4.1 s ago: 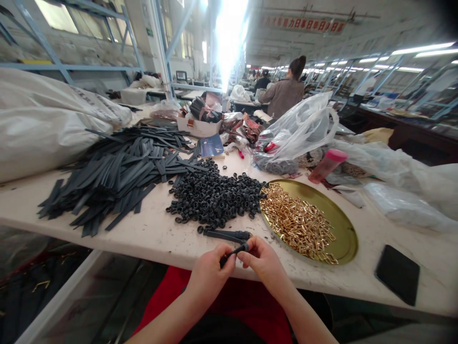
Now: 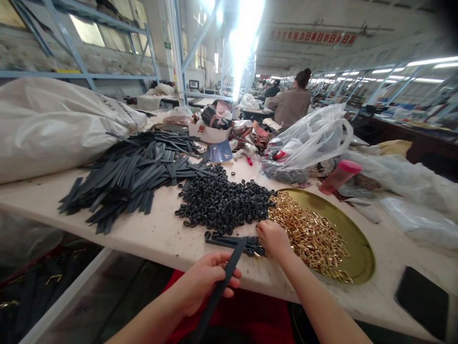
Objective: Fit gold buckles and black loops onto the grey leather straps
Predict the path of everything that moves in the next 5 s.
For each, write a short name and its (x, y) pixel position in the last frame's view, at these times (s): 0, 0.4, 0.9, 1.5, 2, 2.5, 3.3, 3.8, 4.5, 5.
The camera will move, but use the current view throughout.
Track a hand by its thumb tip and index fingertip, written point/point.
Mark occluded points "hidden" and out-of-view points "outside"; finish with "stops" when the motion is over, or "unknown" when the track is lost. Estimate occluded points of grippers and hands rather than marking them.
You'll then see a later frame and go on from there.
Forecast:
grey leather strap: (223, 282) (243, 245) (245, 263) (244, 250) (250, 261) (246, 256) (237, 267) (245, 269) (247, 278) (242, 255)
gold buckle: hidden hidden hidden hidden hidden (252, 245) (248, 258) (239, 271) (239, 279) (239, 277)
black loop: hidden (256, 234) (253, 255) hidden hidden hidden hidden hidden hidden hidden
left hand: (232, 280)/(240, 263) (244, 249)/(245, 260) (245, 264)/(244, 279) (241, 254)/(245, 261) (245, 268)/(248, 276) (245, 258)/(248, 267) (236, 269)/(237, 282) (242, 276)/(241, 287) (245, 287)/(234, 293) (239, 258)/(239, 264)
right hand: (261, 229)/(260, 233) (257, 231)/(260, 238) (252, 258)/(254, 256) (277, 225)/(277, 228) (288, 227)/(284, 225) (260, 248)/(260, 243) (250, 260)/(249, 253) (249, 269)/(246, 276) (243, 280)/(247, 285) (265, 222)/(263, 221)

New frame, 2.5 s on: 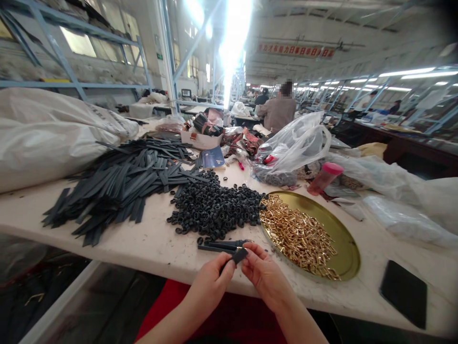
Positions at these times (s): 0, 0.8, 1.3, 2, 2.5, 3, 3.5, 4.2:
grey leather strap: (235, 259) (227, 271) (235, 273) (237, 282) (233, 259) (231, 258) (228, 274) (227, 274)
gold buckle: (241, 248) (238, 262) (229, 275) (228, 283) (229, 280) (229, 278) (229, 275) (237, 268)
black loop: hidden hidden hidden hidden (254, 221) (241, 252) (234, 272) hidden
left hand: (234, 261)/(238, 270) (227, 273)/(228, 286) (232, 280)/(231, 291) (235, 290)/(224, 297) (229, 262)/(230, 268) (233, 259)/(232, 269) (226, 274)/(229, 264) (230, 278)/(230, 278)
right hand: (248, 251)/(248, 246) (240, 263)/(239, 257) (239, 272)/(236, 280) (232, 284)/(237, 288) (256, 225)/(253, 224) (242, 250)/(245, 255) (243, 262)/(235, 266) (236, 266)/(239, 276)

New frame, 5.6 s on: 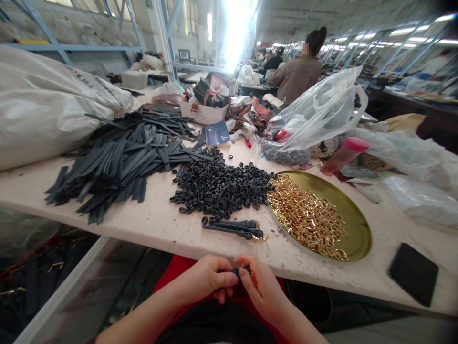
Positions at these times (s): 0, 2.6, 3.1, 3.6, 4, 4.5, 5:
grey leather strap: hidden hidden hidden (144, 186) (200, 234) (204, 245) (225, 234)
grey leather strap: hidden (131, 190) (143, 192) (152, 204) stops
black loop: hidden hidden hidden hidden hidden (237, 211) (238, 225)
left hand: (241, 279)/(233, 288) (94, 215)/(99, 212) (141, 213)/(142, 213) (143, 197)/(142, 199) (200, 236)/(197, 228) (207, 244)/(210, 233) (220, 241)/(219, 246)

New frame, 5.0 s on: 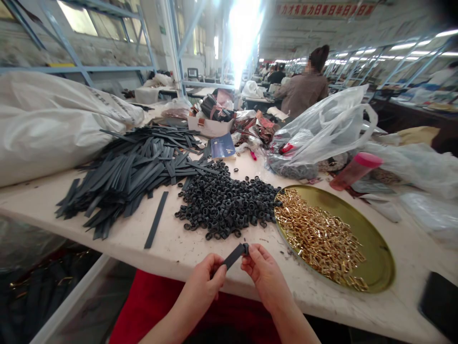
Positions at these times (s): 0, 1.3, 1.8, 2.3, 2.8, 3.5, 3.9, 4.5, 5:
grey leather strap: (231, 259) (243, 253) (250, 245) (239, 268) (242, 285) (240, 273) (240, 290) (231, 275) (228, 246)
gold buckle: hidden hidden (273, 239) (251, 281) (250, 274) (236, 283) (230, 287) hidden hidden
left hand: (227, 267)/(225, 272) (243, 260)/(243, 270) (252, 253)/(252, 261) (242, 281)/(242, 288) (239, 290)/(238, 306) (239, 282)/(234, 292) (238, 297)/(233, 307) (231, 280)/(231, 284) (227, 249)/(227, 254)
right hand: (249, 247)/(247, 252) (286, 229)/(284, 229) (273, 240)/(273, 244) (250, 296)/(242, 266) (256, 274)/(254, 266) (240, 277)/(238, 280) (239, 294)/(242, 296) (244, 241)/(243, 246) (235, 246)/(240, 249)

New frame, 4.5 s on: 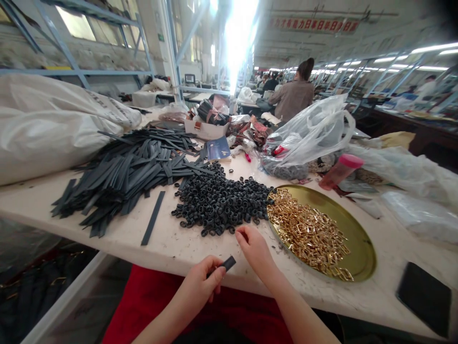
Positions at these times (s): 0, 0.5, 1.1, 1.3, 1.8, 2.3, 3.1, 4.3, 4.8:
grey leather strap: (225, 266) (222, 237) (227, 261) (231, 267) (227, 285) (233, 276) (241, 290) (240, 293) (235, 305)
gold buckle: hidden hidden (226, 261) (227, 266) (234, 276) (246, 267) hidden hidden hidden
black loop: (233, 230) (231, 235) (234, 256) (234, 267) hidden hidden hidden hidden hidden
left hand: (225, 269)/(224, 274) (221, 242)/(222, 247) (227, 264)/(231, 257) (226, 270)/(229, 261) (228, 283)/(225, 282) (240, 279)/(239, 281) (236, 298)/(241, 294) (236, 300)/(233, 294) (237, 307)/(236, 303)
right hand: (237, 235)/(236, 240) (229, 240)/(233, 242) (232, 256)/(233, 257) (243, 256)/(234, 266) (233, 287)/(234, 288) (236, 262)/(244, 269) (238, 290)/(238, 290) (237, 295)/(236, 295) (240, 301)/(239, 304)

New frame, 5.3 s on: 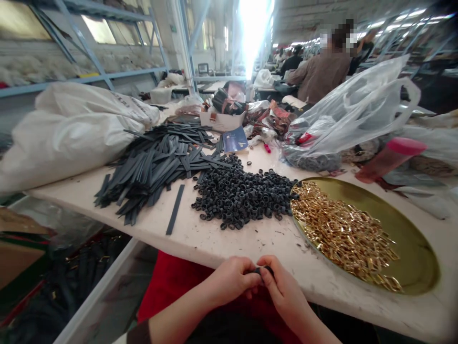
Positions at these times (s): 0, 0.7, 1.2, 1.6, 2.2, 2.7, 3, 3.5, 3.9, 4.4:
grey leather strap: (260, 271) (258, 238) (254, 242) stops
grey leather strap: (175, 209) (191, 193) (231, 292) (255, 253) (262, 246) (258, 246) (261, 248) (257, 263) (258, 257) (260, 261)
gold buckle: hidden hidden hidden hidden hidden hidden (294, 218) (267, 250) (258, 255) (250, 264)
black loop: hidden hidden (282, 219) (271, 243) (258, 248) hidden hidden hidden hidden hidden
left hand: (261, 280)/(261, 290) (189, 208)/(188, 205) (244, 289)/(249, 272) (255, 262)/(258, 269) (257, 252)/(256, 246) (255, 250)/(256, 259) (258, 254)/(258, 263) (255, 265)/(260, 274) (255, 265)/(259, 268) (257, 269)/(254, 278)
right hand: (262, 269)/(257, 267) (285, 228)/(283, 226) (282, 221)/(278, 216) (278, 239)/(276, 243) (260, 251)/(262, 237) (301, 211)/(300, 212) (294, 220)/(294, 222) (272, 248)/(269, 246) (263, 255)/(259, 250) (260, 262)/(257, 266)

